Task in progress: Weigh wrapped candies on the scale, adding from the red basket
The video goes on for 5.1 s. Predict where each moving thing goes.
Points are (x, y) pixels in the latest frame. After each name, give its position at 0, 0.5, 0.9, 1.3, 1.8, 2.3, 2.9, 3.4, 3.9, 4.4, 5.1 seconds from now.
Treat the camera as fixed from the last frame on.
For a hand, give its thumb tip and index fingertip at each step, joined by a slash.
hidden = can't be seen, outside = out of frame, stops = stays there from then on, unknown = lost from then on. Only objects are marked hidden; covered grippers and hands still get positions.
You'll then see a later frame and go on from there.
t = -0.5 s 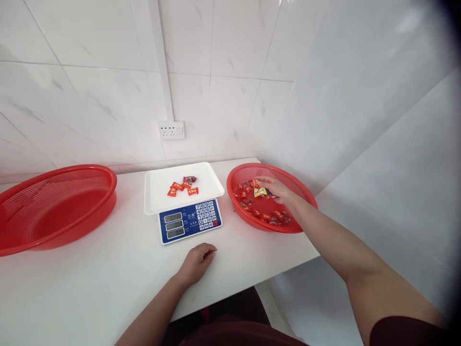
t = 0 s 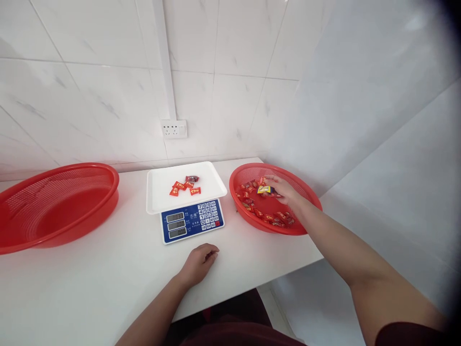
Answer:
yellow and black wrapped candy: (264, 189) (220, 173) (192, 177) (187, 198) stops
small handful of red candies: (272, 188) (225, 172) (194, 172) (192, 172) (203, 180) (226, 223) (220, 253) (219, 248) (229, 248) (227, 263) (196, 262)
right hand: (264, 181)/(263, 178) (222, 164)/(222, 162) (189, 165)/(192, 163) (189, 164)/(192, 162) (195, 174)/(196, 170) (214, 208)/(212, 205) (218, 240)/(216, 239) (225, 236)/(219, 237) (228, 240)/(224, 242) (221, 251)/(218, 247) (197, 267)/(194, 248)

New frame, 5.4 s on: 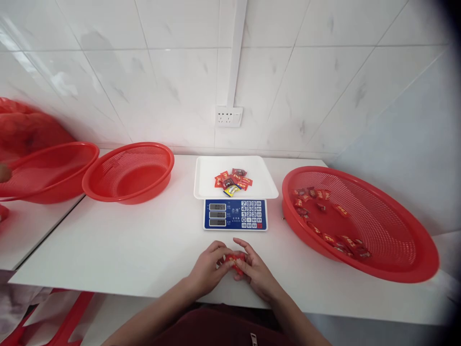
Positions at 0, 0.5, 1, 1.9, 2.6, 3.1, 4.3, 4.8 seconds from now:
small handful of red candies: (236, 261) (242, 265) (244, 256) (243, 262) (269, 238) hidden hidden hidden
left hand: (232, 261)/(239, 255) (235, 257)/(241, 255) (238, 251)/(246, 250) (242, 258)/(237, 272) (235, 242)/(232, 254) (217, 231)/(217, 241) (172, 169)/(163, 163) (208, 175)/(208, 167)
right hand: (236, 259)/(233, 240) (241, 258)/(235, 248) (245, 250)/(239, 238) (246, 255)/(245, 262) (274, 235)/(265, 231) (316, 217)/(317, 204) (231, 257)/(225, 260) (230, 256)/(224, 259)

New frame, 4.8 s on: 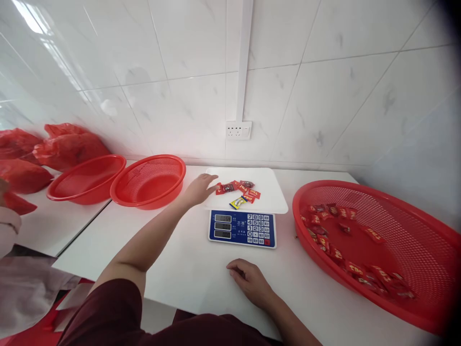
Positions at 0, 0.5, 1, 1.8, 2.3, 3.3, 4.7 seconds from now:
yellow and black wrapped candy: (238, 203) (238, 203) (238, 203) (238, 203) (238, 203) (236, 189) (160, 192)
dark red wrapped candy: (228, 187) (224, 189) (229, 194) (233, 221) (178, 183) (174, 179) (174, 179)
left hand: (214, 185)/(216, 177) (217, 190)/(222, 181) (224, 191)/(227, 181) (229, 213)/(236, 215) (179, 176)/(180, 171) (231, 192)/(237, 183) (260, 188)/(251, 185)
right hand: (232, 269)/(226, 271) (233, 270)/(227, 272) (231, 262)/(226, 260) (239, 227)/(235, 214) (230, 257)/(222, 252) (233, 267)/(225, 264) (234, 267)/(226, 264)

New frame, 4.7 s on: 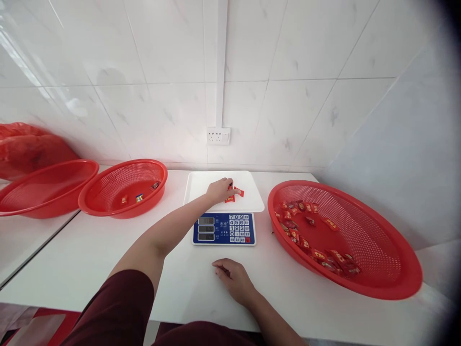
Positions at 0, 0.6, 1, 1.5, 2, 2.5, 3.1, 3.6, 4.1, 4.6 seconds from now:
dark brown wrapped candy: (230, 185) (210, 180) (153, 167) (135, 186) (135, 186) (135, 186) (135, 186) (135, 186) (135, 186) hidden
bunch of red wrapped candies: (233, 195) (233, 195) (233, 195) (233, 195) (220, 199) (231, 199) (241, 194) (230, 200) (182, 177) hidden
left hand: (239, 190)/(232, 188) (215, 175)/(211, 177) (160, 166)/(159, 164) (208, 198)/(218, 192) (213, 202)/(219, 200) (234, 202)/(231, 198) (244, 196)/(242, 193) (230, 203)/(226, 199) (187, 181)/(185, 179) (142, 182)/(138, 176)

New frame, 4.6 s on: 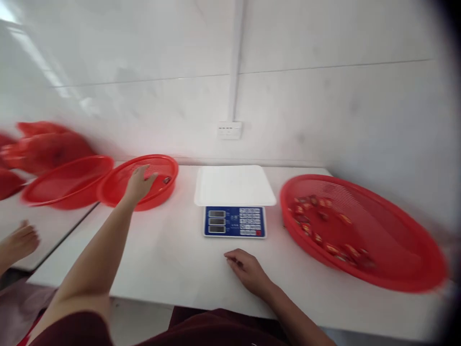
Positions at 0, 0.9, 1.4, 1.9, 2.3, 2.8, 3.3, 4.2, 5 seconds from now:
large handful of red candies: hidden hidden hidden (333, 208) (343, 202) (274, 225) (269, 229) (242, 233) (226, 230)
red candy with white label: hidden hidden hidden hidden hidden (255, 223) (229, 191) (219, 195) (219, 195)
left hand: (157, 175)/(153, 170) (242, 258)/(248, 259) (243, 263)/(247, 267) (244, 259)/(247, 261) (245, 259)/(247, 262) (260, 224)/(255, 224) (229, 193)/(227, 195) (240, 221)/(246, 222) (223, 219)/(225, 219)
right hand: (232, 262)/(224, 257) (348, 236)/(347, 214) unknown

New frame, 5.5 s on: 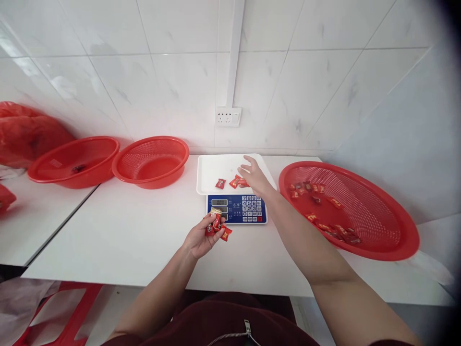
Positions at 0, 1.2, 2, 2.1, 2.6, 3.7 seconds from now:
large handful of red candies: (218, 226) (218, 213) (226, 217) (224, 216) (222, 223) (235, 232)
red candy with yellow lettering: (225, 234) (238, 213) (229, 182) stops
left hand: (215, 216)/(216, 215) (217, 209)/(217, 208) (226, 209)/(228, 211) (224, 209)/(225, 211) (233, 221)/(224, 218) (244, 241)/(230, 211)
right hand: (238, 168)/(242, 159) (236, 214)/(237, 216) (228, 223)/(228, 220) (231, 217)/(231, 213) (232, 212)/(228, 208) (234, 235)/(231, 237)

